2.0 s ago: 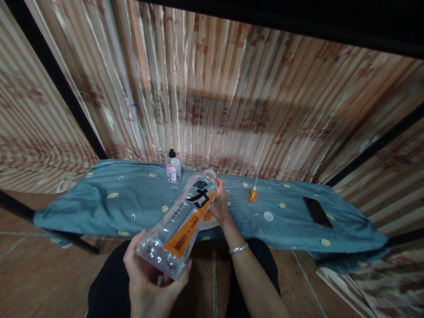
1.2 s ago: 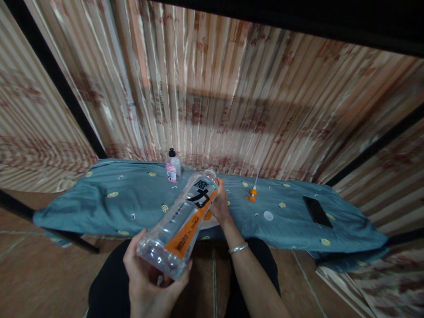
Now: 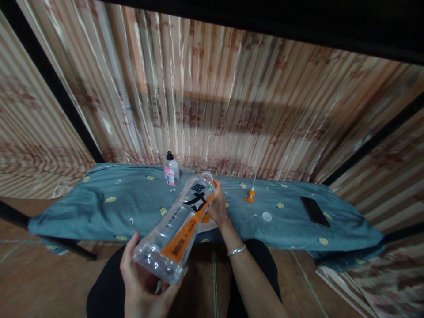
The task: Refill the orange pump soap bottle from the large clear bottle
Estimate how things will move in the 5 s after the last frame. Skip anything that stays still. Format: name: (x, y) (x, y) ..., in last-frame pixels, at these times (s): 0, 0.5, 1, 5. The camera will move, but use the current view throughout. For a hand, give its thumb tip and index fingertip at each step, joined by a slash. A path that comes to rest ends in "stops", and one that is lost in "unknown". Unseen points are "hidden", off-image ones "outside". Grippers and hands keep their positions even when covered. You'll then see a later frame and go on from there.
left hand: (186, 256)/(135, 231) (183, 258)/(145, 239) stops

